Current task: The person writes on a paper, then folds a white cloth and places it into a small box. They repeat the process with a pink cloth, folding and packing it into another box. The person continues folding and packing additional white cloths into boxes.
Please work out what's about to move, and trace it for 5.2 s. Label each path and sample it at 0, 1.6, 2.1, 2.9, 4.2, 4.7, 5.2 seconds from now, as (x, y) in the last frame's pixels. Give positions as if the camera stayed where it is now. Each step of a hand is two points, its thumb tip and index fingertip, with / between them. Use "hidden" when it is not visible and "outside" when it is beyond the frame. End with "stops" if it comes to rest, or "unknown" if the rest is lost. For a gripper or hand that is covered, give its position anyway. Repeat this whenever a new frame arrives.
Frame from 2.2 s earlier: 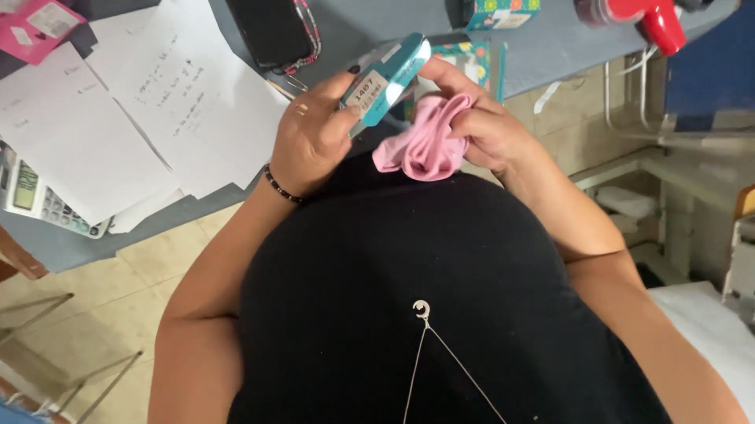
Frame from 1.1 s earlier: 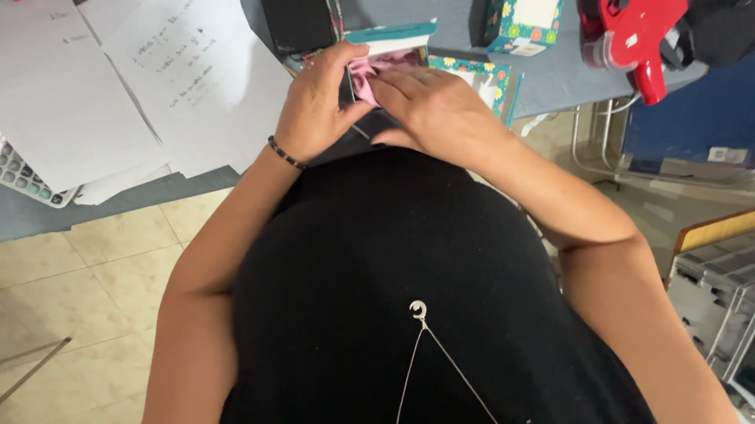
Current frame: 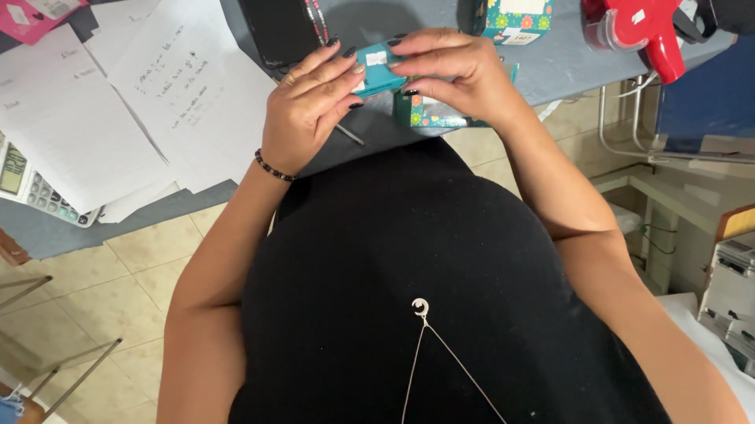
teal floral window box: (377, 71) outside outside hidden hidden hidden hidden
teal floral window box: hidden hidden hidden (440, 76) (355, 29) (408, 4) outside
white cloth: hidden hidden hidden hidden (416, 30) (496, 8) (368, 44)
left hand: (358, 93)/(360, 72) (391, 41)/(388, 41) (386, 15)/(378, 27) (405, 62)/(420, 31) (381, 69)/(356, 3) (460, 21)/outside (279, 29)/(267, 12)

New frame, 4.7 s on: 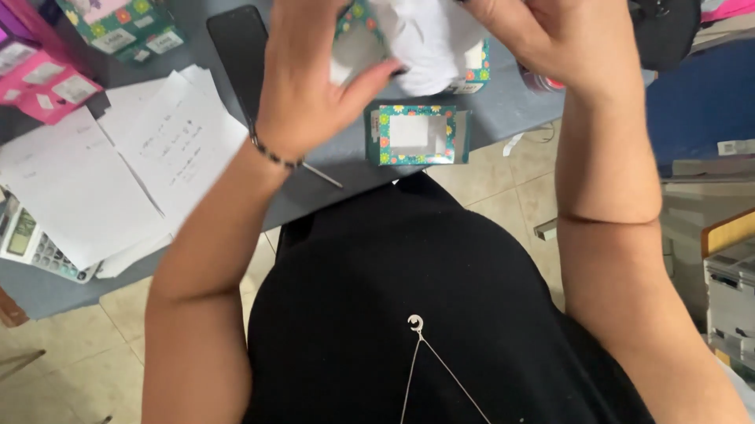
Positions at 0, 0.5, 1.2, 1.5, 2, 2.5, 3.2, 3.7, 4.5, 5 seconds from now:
teal floral window box: (356, 45) (350, 70) stops
white cloth: (425, 41) (331, 80) (238, 171) (240, 171) (213, 162) (223, 182) (214, 173) (223, 168) (240, 173) (214, 206)
left hand: (401, 55)/outside (256, 72)/(245, 59) (146, 197)/(158, 191) (141, 206)/(153, 183) (223, 194)/(204, 170) (177, 173)/(198, 163) (213, 195)/(225, 189) (234, 189)/(250, 178) (150, 219)/(130, 223) (104, 223)/(105, 219)
right hand: outside/(531, 38) (448, 35)/(453, 28) (341, 143)/(330, 122) (337, 128)/(334, 138) (269, 136)/(261, 133) (265, 144)/(258, 139) (258, 141)/(250, 154) (252, 138)/(245, 152) (376, 156)/(387, 170) (278, 225)/(279, 207)

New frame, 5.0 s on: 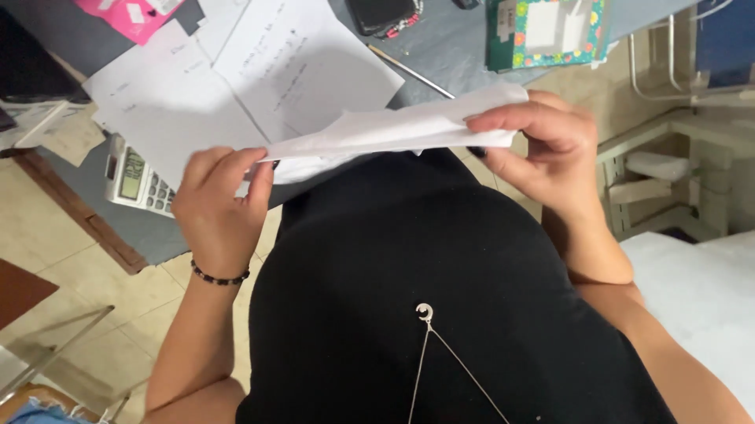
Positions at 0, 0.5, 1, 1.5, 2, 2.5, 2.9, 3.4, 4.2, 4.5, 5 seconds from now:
teal floral window box: hidden hidden hidden hidden outside outside outside outside outside outside (537, 89)
white cloth: (389, 130) (363, 144) (339, 91) (336, 62) (342, 41) (331, 47) (343, 54) (535, 16) (605, 31) outside outside
left hand: (255, 160)/(260, 155) (233, 189)/(229, 167) (283, 167)/(285, 162) (387, 157)/(390, 81) (353, 99)/(350, 42) (333, 59)/(302, 9) (328, 73)/(325, 43) (553, 7)/outside outside outside (608, 68)/outside
right hand: (480, 142)/(478, 123) (488, 116)/(494, 94) (433, 95)/(436, 73) (381, 127)/(374, 104) (377, 63)/(370, 56) (418, 59)/(410, 33) (493, 19)/outside (516, 44)/(500, 5) (626, 48)/(610, 22) outside outside

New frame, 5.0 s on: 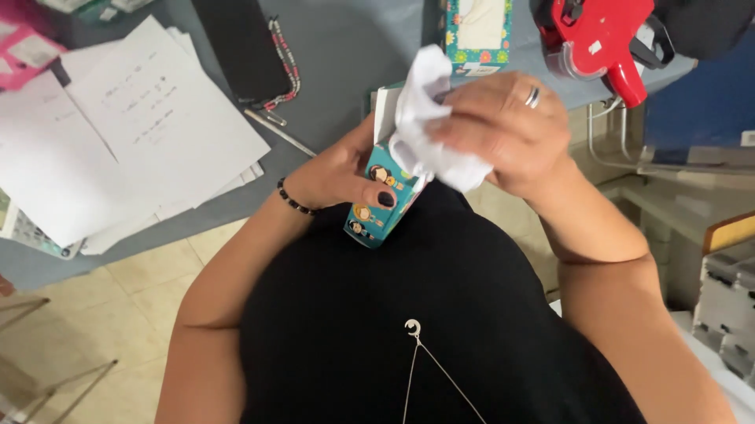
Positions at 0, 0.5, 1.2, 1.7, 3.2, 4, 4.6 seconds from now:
teal floral window box: (387, 183) (382, 178) (369, 173) (346, 194) hidden hidden hidden
white cloth: (434, 120) (385, 154) hidden hidden hidden hidden hidden
empty teal floral window box: (424, 126) (424, 126) (424, 126) (424, 126) (419, 127) (366, 128) (333, 92)
clear ballpoint pen: (281, 133) (281, 133) (281, 133) (281, 133) (281, 133) (281, 133) (306, 164)
left hand: (388, 197)/(415, 108) (370, 159)/(401, 118) (305, 141)/(318, 123) (280, 152)/(313, 148) unknown
right hand: (451, 142)/(439, 127) (413, 175)/(414, 157) (363, 127)/(353, 121) (356, 152)/(331, 144) (469, 143)/(484, 123) (434, 100)/(438, 115) (313, 171)/(324, 148)

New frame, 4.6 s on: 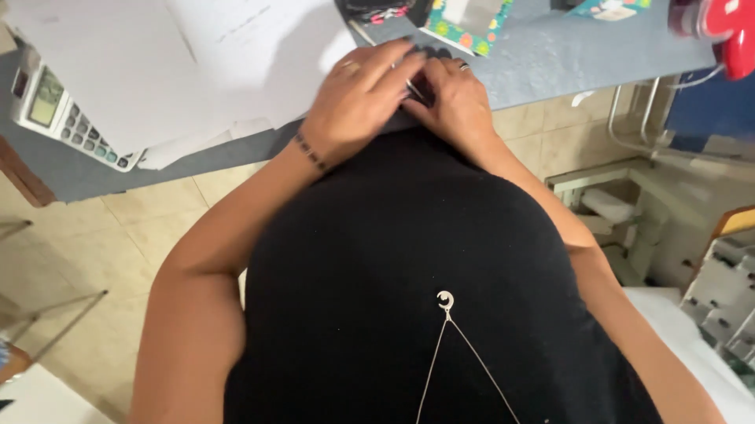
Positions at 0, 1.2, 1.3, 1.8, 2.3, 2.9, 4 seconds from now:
clear ballpoint pen: (413, 88) (302, 48) (302, 48) (304, 50) (310, 50) (351, 28) (286, 57)
left hand: (400, 88)/(416, 56) (310, 133)/(286, 77) (311, 132)/(284, 79) (313, 134)/(288, 78) (313, 132)/(289, 78) (309, 129)/(288, 74) (161, 63)/outside
right hand: (408, 99)/(425, 74) (269, 45)/(272, 47) (269, 44)/(273, 46) (273, 44)/(279, 45) (280, 39)/(287, 44) (366, 66)/(388, 78) (438, 7)/outside

